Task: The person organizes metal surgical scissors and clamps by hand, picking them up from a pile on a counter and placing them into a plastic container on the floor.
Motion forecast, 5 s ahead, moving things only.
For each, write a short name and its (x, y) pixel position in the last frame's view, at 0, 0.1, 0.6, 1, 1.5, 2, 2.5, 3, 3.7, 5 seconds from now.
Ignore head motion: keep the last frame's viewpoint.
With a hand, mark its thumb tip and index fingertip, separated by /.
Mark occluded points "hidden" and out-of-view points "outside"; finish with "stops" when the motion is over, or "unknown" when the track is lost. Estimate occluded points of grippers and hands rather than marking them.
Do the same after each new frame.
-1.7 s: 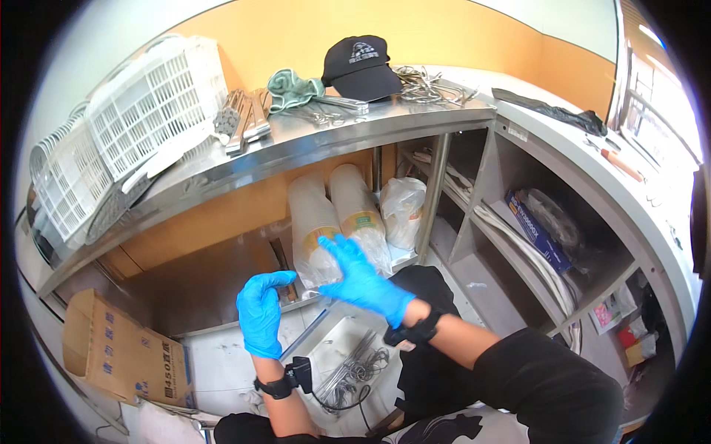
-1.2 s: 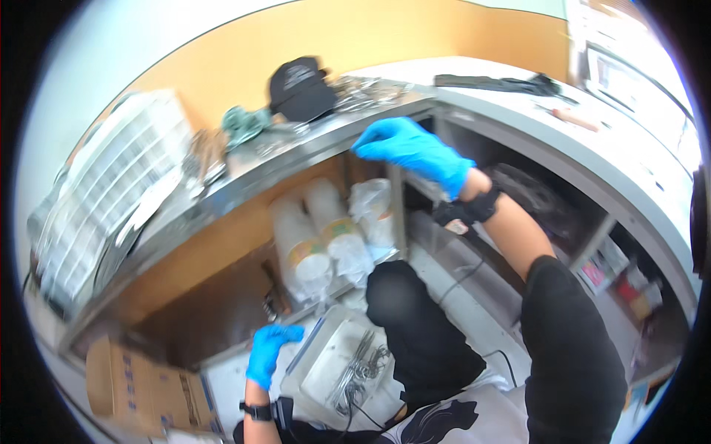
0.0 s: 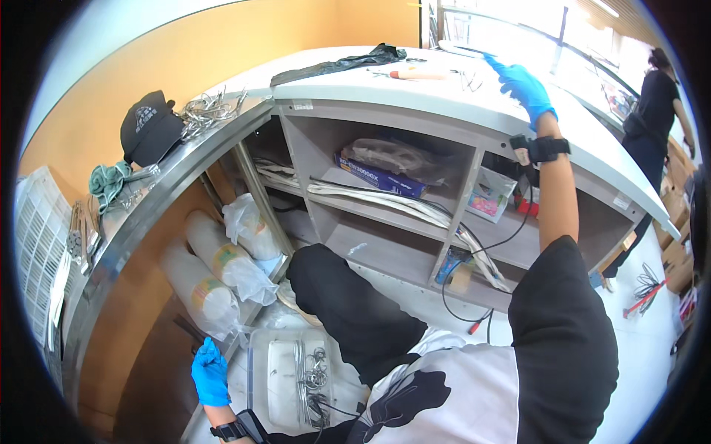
steel double hook with ring: (467, 79) (458, 73) (468, 56) (460, 20) (197, 320) (205, 362) (216, 401) (215, 399) (210, 399) (213, 417)
left hand: (208, 355)/(207, 340) (210, 355)/(210, 341) (209, 364)/(207, 353) (208, 363)/(208, 350) (168, 361)/(194, 338) (177, 375)/(187, 367) (184, 371)/(192, 363) (189, 370)/(194, 364) (180, 385)/(189, 381) (180, 390)/(188, 395)
right hand: (492, 66)/(505, 78) (459, 76)/(476, 83) (511, 48)/(501, 52) (519, 4)/(515, 22) (274, 222)/(294, 245) (225, 298)/(230, 304) (264, 301)/(210, 275) (300, 290)/(249, 275) (253, 327)/(218, 337) (140, 202)/(133, 200)

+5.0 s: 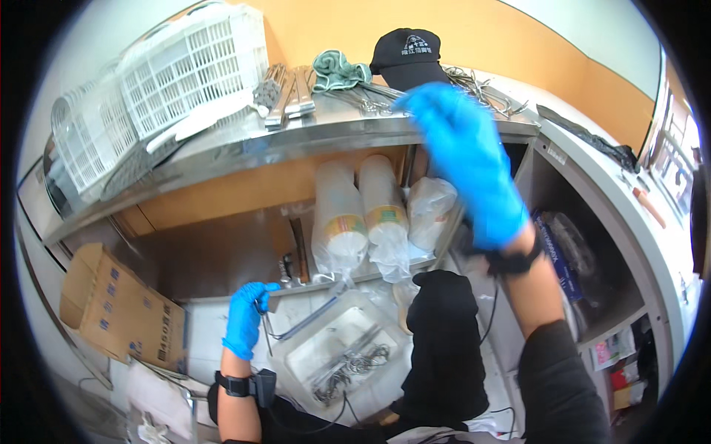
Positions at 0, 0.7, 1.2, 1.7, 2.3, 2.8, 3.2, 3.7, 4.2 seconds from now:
steel double hook with ring: (268, 327) (280, 321) (282, 316) (277, 317) (279, 320) (274, 314) (263, 317) (265, 314) (265, 312)
bunch of steel ring hooks: (480, 91) (480, 91) (486, 87) (490, 84) (481, 88) (478, 92) (485, 92) (491, 94) (505, 101)
right hand: (428, 122)/(415, 112) (460, 66)/(462, 64) (501, 88)/(504, 89) (512, 88)/(512, 92) (499, 98)/(499, 96) (461, 78)/(482, 72) (469, 92)/(487, 89) (488, 95)/(495, 98) (501, 98)/(511, 104)

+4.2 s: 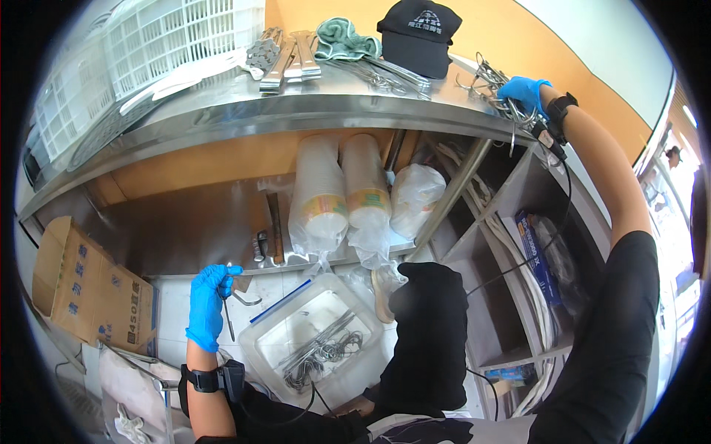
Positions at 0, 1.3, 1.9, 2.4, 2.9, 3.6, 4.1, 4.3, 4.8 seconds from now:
steel double hook with ring: (231, 303) (232, 309) (231, 307) (189, 323) (176, 361) (179, 347) (182, 338) (178, 325) (180, 342)
bunch of steel ring hooks: (505, 102) (537, 141) (565, 125) (361, 229) (261, 299) (287, 322) (283, 342) (279, 323) (284, 327)
left hand: (221, 269)/(229, 274) (222, 269)/(231, 274) (216, 261)/(229, 264) (166, 283)/(178, 280) (137, 302)/(149, 297) (143, 287)/(155, 281) (144, 279)/(156, 272) (146, 277)/(157, 274) (141, 283)/(151, 279)
right hand: (500, 98)/(508, 106) (530, 129)/(532, 130) (554, 102)/(550, 99) (356, 255)/(340, 216) (293, 322)/(273, 300) (297, 321)/(288, 319) (295, 331)/(287, 331) (292, 311)/(282, 311) (299, 321)/(291, 319)

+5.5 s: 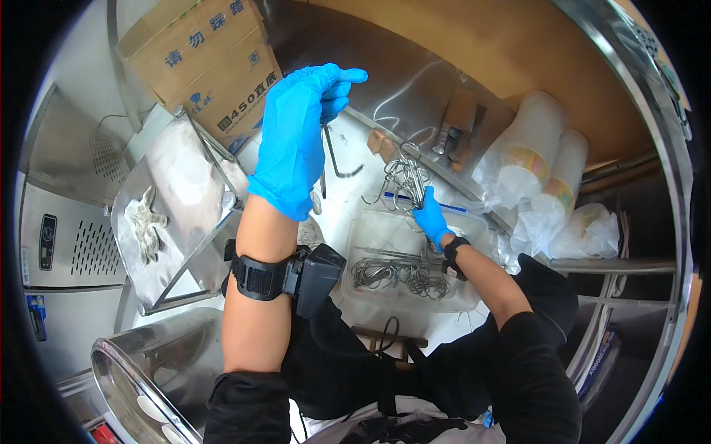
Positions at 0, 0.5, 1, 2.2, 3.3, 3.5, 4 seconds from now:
steel double hook with ring: (329, 155) (327, 181) (343, 174) (407, 166) (422, 218) (430, 215) (495, 225)
bunch of steel ring hooks: (410, 185) (419, 184) (431, 138) (427, 111) stops
steel double hook with ring: (464, 319) (464, 319) (464, 319) (464, 319) (464, 319) (479, 340) (608, 368)
left hand: (329, 69)/(349, 80) (340, 70)/(355, 84) (352, 91)/(376, 101) (430, 109)/(444, 118) (428, 195)/(427, 178) (436, 176)/(438, 162) (507, 172)/(517, 157)
right hand: (414, 209)/(420, 193) (424, 209)/(431, 189) (426, 149)/(432, 133) (482, 116)/(482, 93) (469, 345)/(472, 343) (476, 344)/(477, 347) (626, 355)/(619, 352)

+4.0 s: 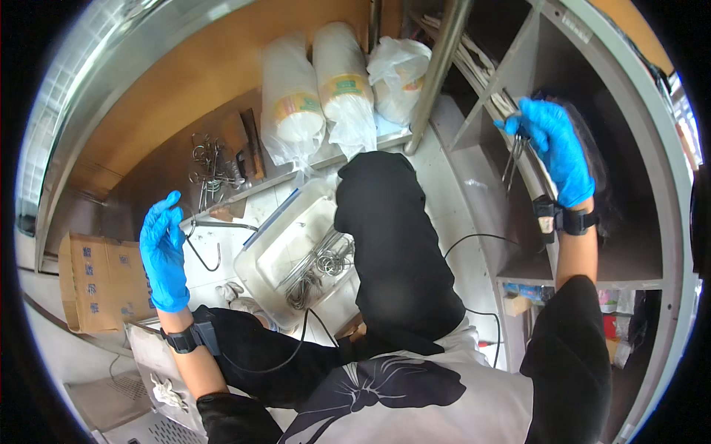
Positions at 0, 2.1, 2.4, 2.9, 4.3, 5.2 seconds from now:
steel double hook with ring: (206, 233) (170, 253) (176, 255) (169, 245) (173, 235) (170, 245)
steel double hook with ring: (515, 150) (204, 231) (203, 230) (200, 231) (201, 226) (231, 187)
left hand: (159, 223)/(162, 203) (138, 235)/(141, 208) (131, 220)/(129, 196) (126, 231)/(120, 197) (133, 217)/(122, 191) (147, 215)/(154, 191)
right hand: (527, 107)/(512, 119) (174, 227)/(179, 222) (187, 250)/(186, 230) (191, 235)/(192, 223) (192, 210)/(184, 200) (196, 195)/(196, 192)

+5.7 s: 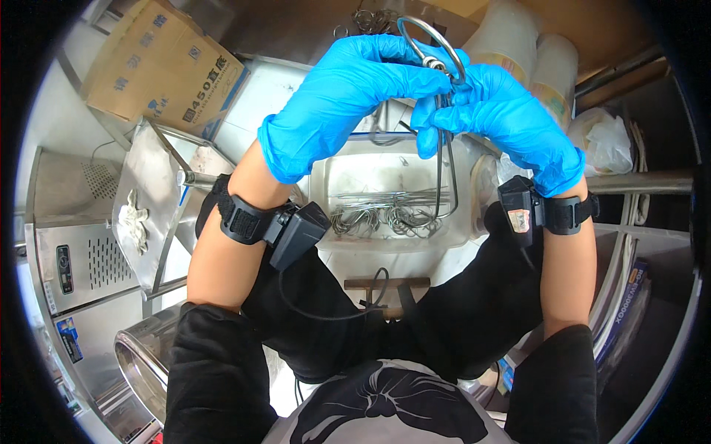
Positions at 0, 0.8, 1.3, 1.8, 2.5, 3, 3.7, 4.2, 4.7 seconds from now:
steel double hook with ring: (379, 124) (386, 112) (396, 91) (380, 102) (395, 120) (400, 135) (395, 107) (395, 109) (447, 78)
steel double hook with ring: (444, 118) (436, 90) (436, 99) (455, 89) (431, 100) (426, 101) (445, 90) (437, 82) (493, 62)
left hand: (437, 83)/(447, 65) (435, 73)/(443, 57) (427, 45)/(430, 38) (418, 50)/(430, 40) (443, 72)/(445, 64) (444, 71)/(446, 64) outside/(372, 52) outside/(361, 70) (396, 36)/(407, 32)
right hand: (436, 115)/(421, 109) (444, 96)/(436, 90) (418, 92)/(411, 95) (451, 75)/(422, 71) (429, 104)/(415, 93) (416, 100)/(406, 94) (430, 77)/(410, 84) (409, 85)/(392, 78) (462, 48)/(447, 52)

